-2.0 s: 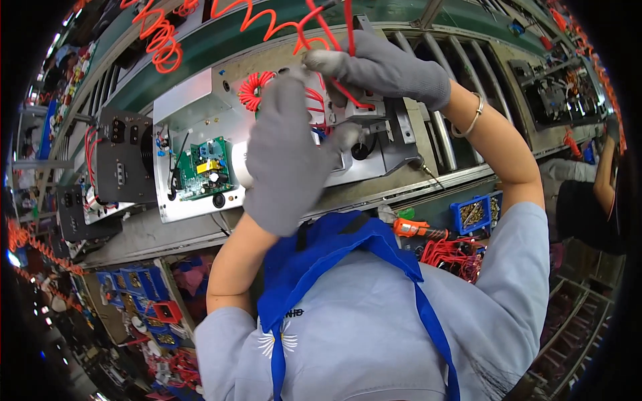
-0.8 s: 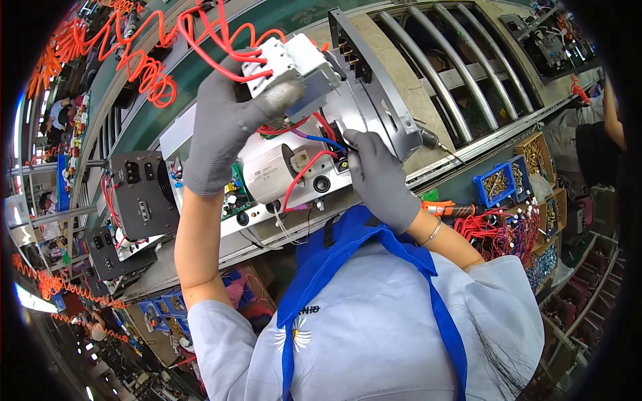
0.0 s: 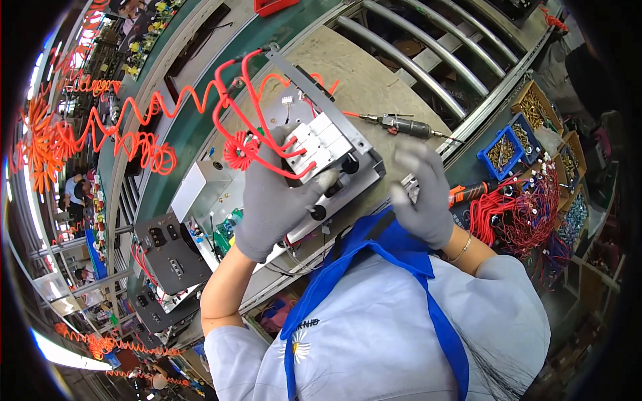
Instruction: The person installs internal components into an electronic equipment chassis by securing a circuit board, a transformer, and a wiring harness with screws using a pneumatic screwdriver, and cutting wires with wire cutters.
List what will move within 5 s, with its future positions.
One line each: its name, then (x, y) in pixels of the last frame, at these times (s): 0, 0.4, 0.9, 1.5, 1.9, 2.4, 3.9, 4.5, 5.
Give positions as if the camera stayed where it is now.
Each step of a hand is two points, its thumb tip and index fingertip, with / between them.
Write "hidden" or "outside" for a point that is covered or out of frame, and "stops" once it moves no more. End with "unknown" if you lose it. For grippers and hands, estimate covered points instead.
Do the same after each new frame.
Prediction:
white circuit breaker with red wires: (317, 146) (335, 151) (326, 146) (342, 137) (328, 151) stops
left hand: (331, 174)/(298, 133) (344, 173)/(315, 129) (338, 165)/(308, 126) (359, 156)/(305, 115) (298, 281)/(279, 272) (299, 322)/(288, 321) (216, 342)/(216, 340) (214, 346)/(213, 344) (210, 344)/(210, 343)
right hand: (389, 191)/(387, 160) (361, 188)/(372, 140) (358, 193)/(372, 140) (365, 188)/(373, 140) (379, 226)/(372, 210) (310, 287)/(303, 282) (249, 306)/(248, 296) (256, 310)/(254, 301) (261, 303)/(262, 294)

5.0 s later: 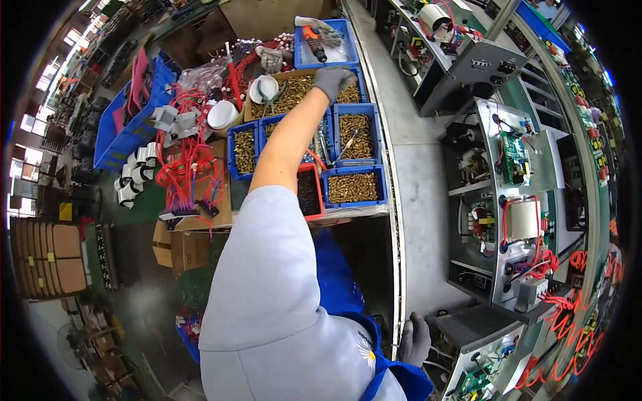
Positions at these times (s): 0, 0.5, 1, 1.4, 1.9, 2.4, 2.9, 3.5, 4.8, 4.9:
left hand: (343, 71)/(344, 70) (410, 265)/(408, 272) (444, 379)/(442, 375) outside outside outside outside outside (412, 397)/(410, 399) (411, 396)/(409, 398)
right hand: (412, 323)/(414, 315) (394, 362)/(400, 354) outside outside outside outside outside outside outside outside

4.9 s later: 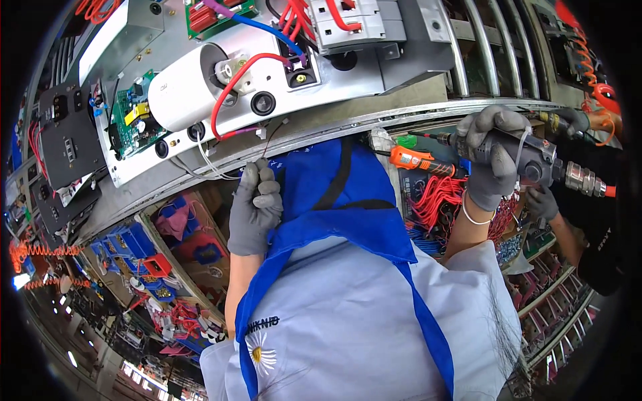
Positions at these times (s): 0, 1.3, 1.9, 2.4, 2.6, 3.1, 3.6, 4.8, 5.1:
grey pneumatic screwdriver: (517, 156) (495, 154) (425, 176) (166, 318) (155, 339) (153, 337) (135, 306) (135, 224) (136, 221)
red bin of black screws: (157, 266) (157, 266) (157, 266) (157, 266) (158, 269) (162, 260) (171, 274) (152, 271) (152, 271)
left hand: (243, 169)/(259, 160) (250, 180)/(260, 179) (256, 189)/(252, 165) (171, 244)/(183, 233) (164, 269)/(171, 257) (171, 256)/(172, 254) (188, 269)/(190, 271) (179, 261)/(185, 258) (177, 258)/(182, 255)
right hand: (497, 161)/(502, 113) (426, 157)/(441, 131) (462, 221)/(433, 147) (178, 341)/(144, 321) (164, 344)/(145, 331) (165, 338)/(151, 321) (145, 308)/(135, 287) (142, 217)/(130, 212) (143, 214)/(131, 208)

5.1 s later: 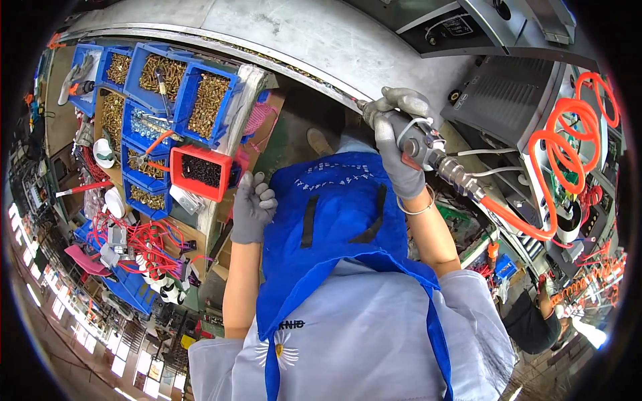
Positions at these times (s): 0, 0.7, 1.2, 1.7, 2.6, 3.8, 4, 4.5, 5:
grey pneumatic screwdriver: (416, 140) (437, 185) (417, 146) (428, 153) (429, 153) (431, 150) (427, 146) (437, 155) (450, 177)
handful of brass screws: hidden (336, 137) (333, 138) (340, 131) (336, 128) (339, 129) (339, 130) (340, 130) (349, 133)
left hand: (243, 174)/(257, 176) (332, 113)/(346, 118) (329, 116)/(340, 119) (335, 103)/(347, 107) (336, 102)/(345, 109) (337, 102)/(347, 110) (337, 102)/(347, 110) (339, 104)/(348, 112) (349, 101)/(359, 113)
right hand: (377, 118)/(401, 101) (409, 167)/(448, 148) (386, 128)/(407, 110) (396, 131)/(421, 115) (396, 131)/(422, 114) (401, 131)/(428, 114) (396, 127)/(418, 109) (405, 135)/(431, 118) (416, 154)/(449, 140)

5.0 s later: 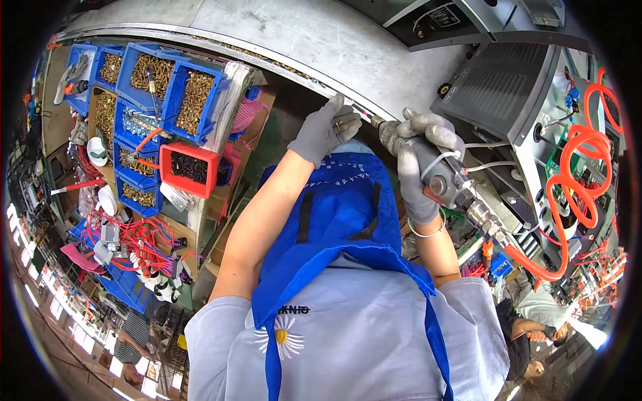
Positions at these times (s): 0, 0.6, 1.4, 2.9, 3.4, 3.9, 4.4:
grey pneumatic screwdriver: (436, 170) (423, 148) (428, 150) (439, 158) (459, 197) (458, 246) (476, 282)
left hand: (337, 96)/(348, 108) (345, 106)/(334, 100) (354, 109)/(341, 98) (354, 105)/(347, 101) (348, 90)/(348, 92) (408, 158)/(408, 161) (451, 194)/(445, 198)
right hand: (400, 147)/(434, 131) (387, 126)/(408, 105) (394, 131)/(417, 110) (399, 134)/(422, 115) (441, 196)/(467, 179) (442, 245)/(466, 239) (469, 278)/(485, 277)

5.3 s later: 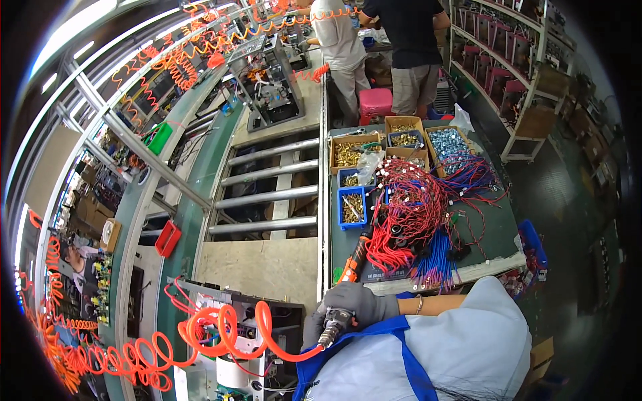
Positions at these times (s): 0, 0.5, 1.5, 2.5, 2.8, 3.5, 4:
grey pneumatic screwdriver: (337, 321) (332, 325) (351, 343) (313, 299) (333, 290) (280, 292) (168, 315)
left hand: (299, 308)/(311, 305) (303, 302)/(318, 298) (323, 313)/(334, 314) (328, 313)/(335, 309) (330, 293)/(334, 287) (317, 322)/(318, 313) (258, 397)/(261, 387)
right hand: (332, 325)/(325, 311) (332, 324)/(321, 316) (358, 345)/(338, 331) (315, 310)/(302, 294) (333, 302)/(323, 285) (285, 321)/(272, 314) (174, 348)/(147, 334)

